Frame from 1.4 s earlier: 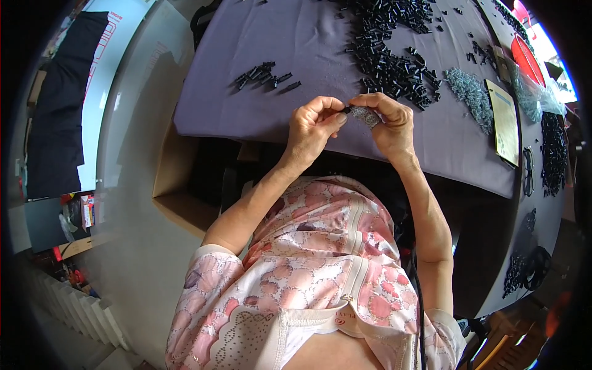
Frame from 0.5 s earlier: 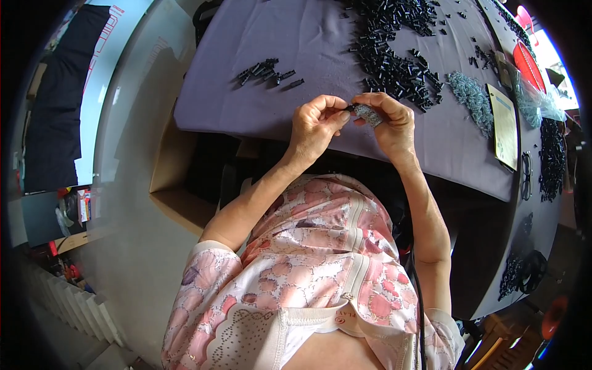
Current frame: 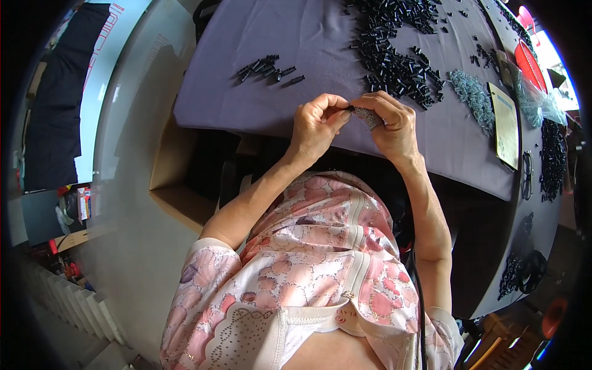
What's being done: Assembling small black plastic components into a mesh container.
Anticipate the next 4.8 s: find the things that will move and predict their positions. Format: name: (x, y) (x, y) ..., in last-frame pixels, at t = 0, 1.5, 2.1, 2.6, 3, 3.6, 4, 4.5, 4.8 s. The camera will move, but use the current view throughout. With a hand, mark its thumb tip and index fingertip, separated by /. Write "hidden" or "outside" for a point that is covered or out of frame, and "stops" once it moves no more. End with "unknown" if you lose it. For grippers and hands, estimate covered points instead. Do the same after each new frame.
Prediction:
right hand: (374, 116)/(357, 101) (365, 113)/(357, 99) (361, 107)/(355, 98) (364, 108)/(356, 96) (366, 111)/(360, 97) (373, 115)/(358, 99) (366, 112)/(355, 96) stops

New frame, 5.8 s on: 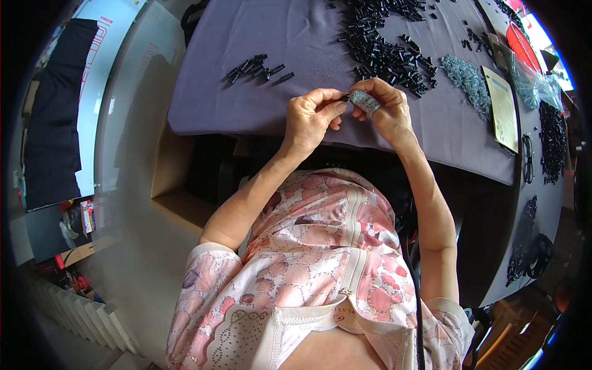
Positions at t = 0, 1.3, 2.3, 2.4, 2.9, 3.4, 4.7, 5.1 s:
small black plastic component: (345, 97) (340, 91) (354, 93) (356, 93) (356, 95) (351, 96) (342, 97) (324, 85)
left hand: (345, 105)/(345, 97) (337, 95)/(338, 89) (353, 93)/(358, 93) (352, 94)/(360, 95) (348, 98)/(355, 99) (345, 98)/(356, 101) (338, 94)/(349, 97) (326, 87)/(325, 83)
right hand: (359, 99)/(351, 92) (352, 109)/(343, 84) (351, 112)/(352, 84) (355, 112)/(353, 84) (356, 112)/(351, 81) (349, 111)/(349, 86) (343, 109)/(342, 84) (422, 86)/(418, 75)

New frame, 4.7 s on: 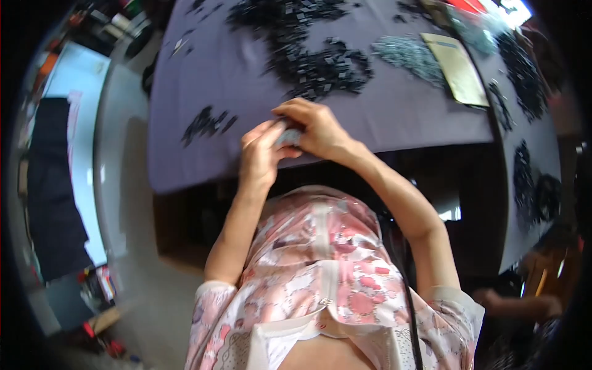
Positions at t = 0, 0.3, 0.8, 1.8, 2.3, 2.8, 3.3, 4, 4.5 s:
small black plastic component: (285, 121) (267, 115) (232, 122) hidden hidden hidden hidden hidden hidden
left hand: (280, 120)/(292, 119) (269, 117)/(269, 113) (231, 125)/(228, 119) (290, 93)/(290, 85) (289, 102)/(286, 100) (291, 103)/(288, 98) (316, 104)/(315, 96) (316, 105)/(320, 100) (298, 105)/(297, 91)
right hand: (290, 132)/(280, 110) (358, 82)/(350, 73) (424, 82)/(413, 70) (360, 75)/(355, 63) (352, 82)/(347, 68) (325, 81)/(322, 72) (345, 74)/(342, 65) (339, 82)/(335, 69) (312, 100)/(304, 90)

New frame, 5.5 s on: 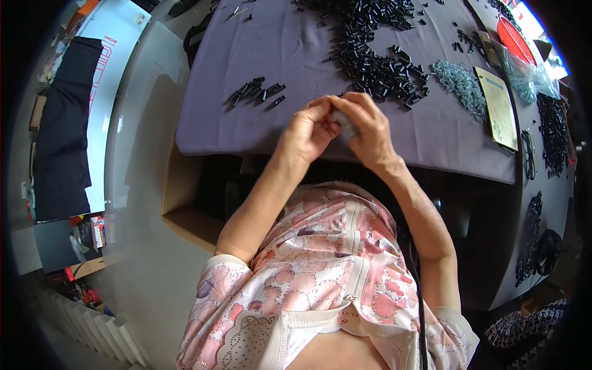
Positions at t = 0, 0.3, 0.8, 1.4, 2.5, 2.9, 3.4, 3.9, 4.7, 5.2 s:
small black plastic component: (328, 98) (319, 98) (329, 99) (329, 99) (337, 104) (338, 103) (341, 102) (343, 104) (341, 106) (333, 99)
left hand: (326, 98)/(329, 98) (312, 95)/(315, 96) (319, 97)/(322, 97) (321, 98)/(324, 98) (331, 104)/(338, 103) (330, 101)/(338, 103) (337, 106)/(341, 104) (338, 107)/(341, 106) (336, 107)/(343, 107) (328, 102)/(336, 100)
right hand: (351, 122)/(337, 98) (370, 96)/(362, 73) (353, 94)/(347, 90) (348, 98)/(341, 82) (354, 107)/(342, 92) (357, 108)/(343, 92) (357, 107)/(345, 90) (356, 106)/(347, 89) (359, 109)/(347, 90) (347, 111)/(339, 89)

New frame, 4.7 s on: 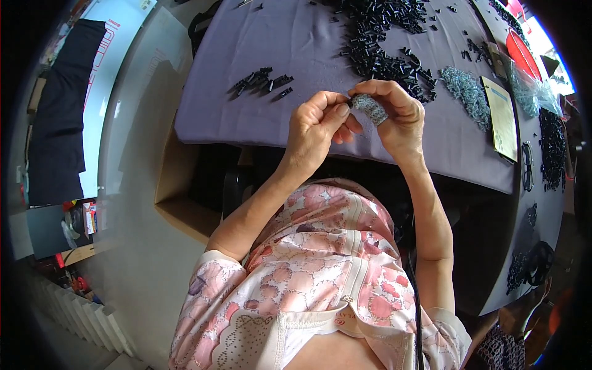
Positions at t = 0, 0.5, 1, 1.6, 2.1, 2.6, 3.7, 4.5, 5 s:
small black plastic component: (350, 103) (342, 95) (341, 97) (343, 100) (344, 102) hidden (291, 92) stops
left hand: (345, 104)/(352, 104) (336, 98)/(344, 96) (338, 98)/(345, 99) (343, 101)/(349, 104) (340, 103)/(352, 107) (336, 101)/(347, 102) (292, 98)/(287, 86) stops
right hand: (368, 108)/(358, 88) (355, 109)/(349, 85) (351, 120)/(339, 89) (344, 118)/(339, 91) (350, 118)/(340, 93) (349, 118)/(341, 93) (477, 128)/(476, 117) (469, 127)/(465, 111) (466, 123)/(461, 109)

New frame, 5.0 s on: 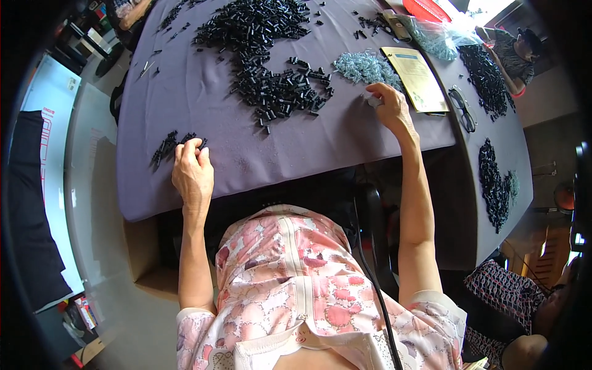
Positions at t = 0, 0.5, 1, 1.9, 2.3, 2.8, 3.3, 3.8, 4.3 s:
left hand: (205, 149)/(200, 140) (206, 148)/(200, 140) (255, 128)/(252, 125) (268, 130)/(267, 123) (242, 129)/(242, 127) (248, 130)/(247, 126) (280, 112)/(279, 104) (278, 108)/(280, 102) (273, 98)/(273, 95)
right hand: (379, 100)/(370, 89) (371, 93)/(365, 88) (335, 76)/(327, 65) (304, 97)/(296, 89) (270, 131)/(259, 122) (286, 113)/(274, 102) (315, 92)/(308, 78) (302, 97)/(297, 85) (303, 100)/(295, 86)

